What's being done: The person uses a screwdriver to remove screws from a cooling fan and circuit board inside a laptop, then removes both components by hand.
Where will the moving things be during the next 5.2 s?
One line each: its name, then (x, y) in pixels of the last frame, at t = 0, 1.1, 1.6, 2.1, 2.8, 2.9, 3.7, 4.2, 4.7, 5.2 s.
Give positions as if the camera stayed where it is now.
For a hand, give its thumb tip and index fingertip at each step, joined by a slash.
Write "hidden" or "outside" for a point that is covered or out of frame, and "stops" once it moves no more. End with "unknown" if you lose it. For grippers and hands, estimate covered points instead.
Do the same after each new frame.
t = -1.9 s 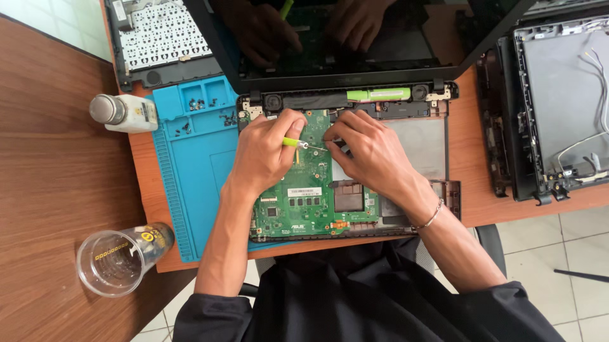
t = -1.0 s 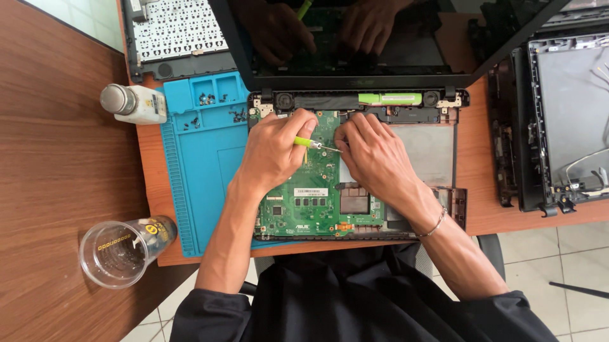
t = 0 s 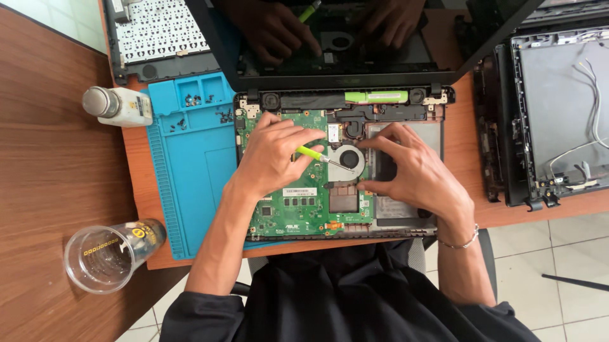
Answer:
green-handled screwdriver: (313, 154) (312, 150) (304, 136) (318, 137) (321, 136) (320, 137) hidden hidden hidden hidden
left hand: (319, 150)/(322, 136) (320, 154)/(314, 142) (309, 140)/(296, 138) (326, 139)/(315, 134) (327, 141)/(319, 134) (328, 140)/(319, 133) (356, 126)/(346, 124) (356, 140)/(353, 130) (349, 143)/(354, 130) (344, 147)/(353, 126)
right hand: (362, 187)/(360, 146) (355, 185)/(361, 149) (357, 175)/(358, 131) (357, 171)/(353, 126) (357, 169)/(353, 124) (356, 169)/(352, 124) (355, 170)/(360, 125) stops

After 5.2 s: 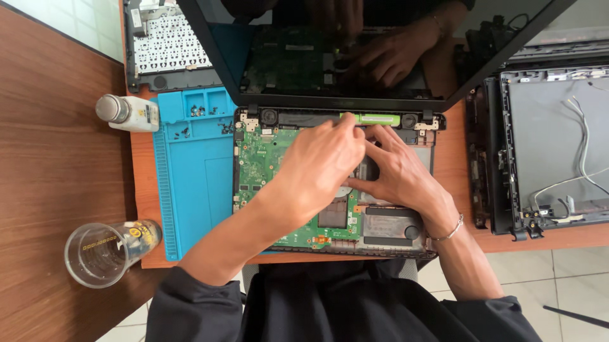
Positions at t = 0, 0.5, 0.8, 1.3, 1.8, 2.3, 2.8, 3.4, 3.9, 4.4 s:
left hand: (334, 164)/(342, 145) (330, 150)/(341, 130) (336, 145)/(338, 133) (333, 153)/(335, 142) (327, 157)/(332, 144) (318, 158)/(322, 150) (320, 158)/(326, 148) (325, 149)/(328, 141) (328, 152)/(332, 145) (319, 162)/(328, 142)

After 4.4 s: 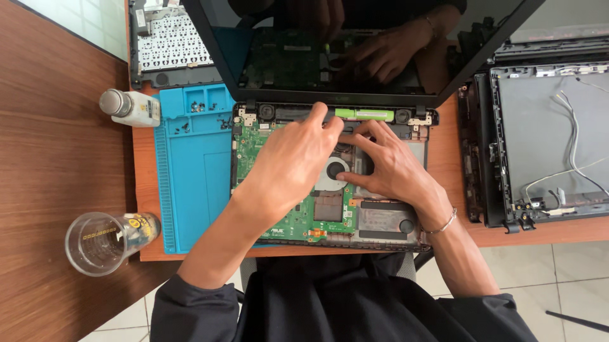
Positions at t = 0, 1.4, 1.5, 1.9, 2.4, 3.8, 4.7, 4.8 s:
green-handled screwdriver: hidden (277, 154) (265, 156) (197, 165) (171, 151) (171, 143) (250, 148) (262, 147)
left hand: (313, 154)/(321, 134) (281, 158)/(269, 152) (266, 161)/(256, 153) (204, 166)/(194, 162) (173, 153)/(167, 151) (172, 145)/(169, 143) (252, 150)/(246, 141) (262, 153)/(255, 138)
right hand: (341, 179)/(344, 139) (336, 178)/(336, 143) (331, 175)/(332, 143) (276, 160)/(272, 136) (226, 139)/(217, 106) (226, 133)/(215, 113) (333, 149)/(329, 128) (333, 148)/(329, 131)

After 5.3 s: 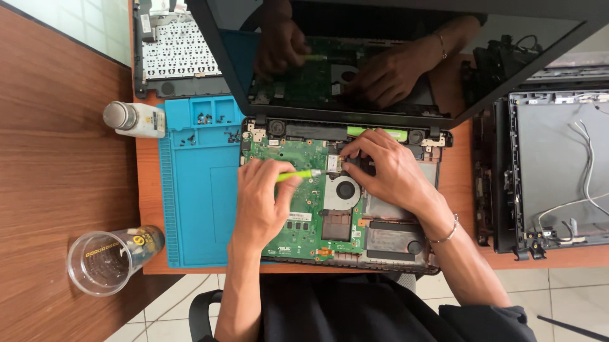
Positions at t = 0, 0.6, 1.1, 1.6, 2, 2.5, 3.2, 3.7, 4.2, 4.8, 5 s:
green-handled screwdriver: (299, 175) (323, 192) (325, 191) (298, 181) (294, 176) (295, 178) (288, 171) (289, 168) (293, 171) stops
left hand: (300, 178)/(292, 175) (314, 192)/(332, 168) (317, 192)/(329, 169) (294, 182)/(298, 169) (296, 178)/(296, 166) (297, 179)/(297, 170) (292, 174)/(291, 166) (296, 175)/(293, 161) (297, 176)/(296, 165) stops
right hand: (345, 167)/(347, 154) (344, 164)/(348, 155) (348, 162)/(354, 155) (345, 172)/(347, 154) (335, 178)/(333, 162) (333, 177)/(334, 169) (343, 180)/(342, 172) (354, 211)/(358, 172) (350, 210)/(363, 177) (349, 211)/(365, 178) (347, 195)/(366, 177)

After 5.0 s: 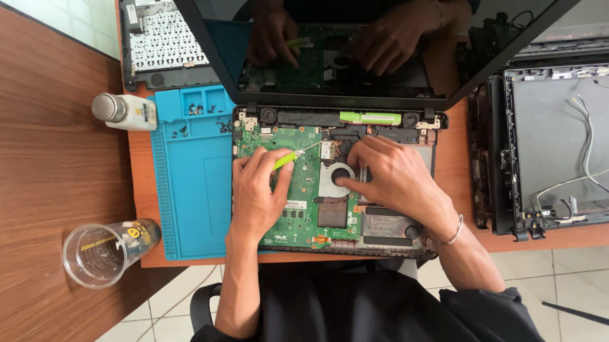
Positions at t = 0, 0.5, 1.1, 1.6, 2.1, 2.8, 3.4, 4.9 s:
green-handled screwdriver: (286, 160) (285, 157) (274, 169) (213, 178) (210, 182) (208, 190) stops
small white-labelled wireless card: (326, 151) (326, 151) (326, 151) (325, 149) (328, 147) (325, 156) (319, 152) (332, 165)
left hand: (291, 164)/(290, 154) (283, 164)/(286, 153) (275, 173)/(268, 170) (216, 186)/(208, 186) (215, 185)/(204, 185) (309, 158)/(306, 136) (314, 149)/(316, 137) (333, 163)/(329, 156)
right hand: (340, 182)/(359, 164) (336, 163)/(334, 135) (336, 164)/(338, 141) (333, 160)/(333, 141) (338, 159)/(337, 138) (334, 170)/(333, 145) (335, 165)/(332, 142) (341, 162)/(339, 155)

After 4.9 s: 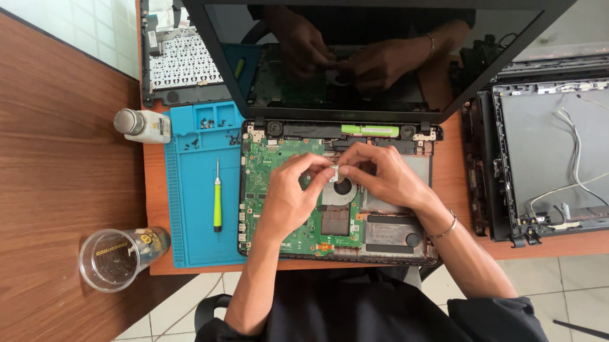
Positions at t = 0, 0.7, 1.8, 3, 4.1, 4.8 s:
small white-labelled wireless card: (334, 174) (330, 169) (299, 170) (210, 134) (203, 93) (206, 92)
left hand: (334, 171)/(331, 165) (322, 172)/(320, 176) (290, 181)/(285, 159) (195, 145)/(185, 124) (176, 91)/(175, 76) (164, 101)/(170, 91)
right hand: (342, 171)/(340, 164) (337, 180)/(333, 160) (304, 182)/(301, 160) (208, 151)/(200, 131) (188, 73)/(197, 73) (204, 123)/(202, 109)

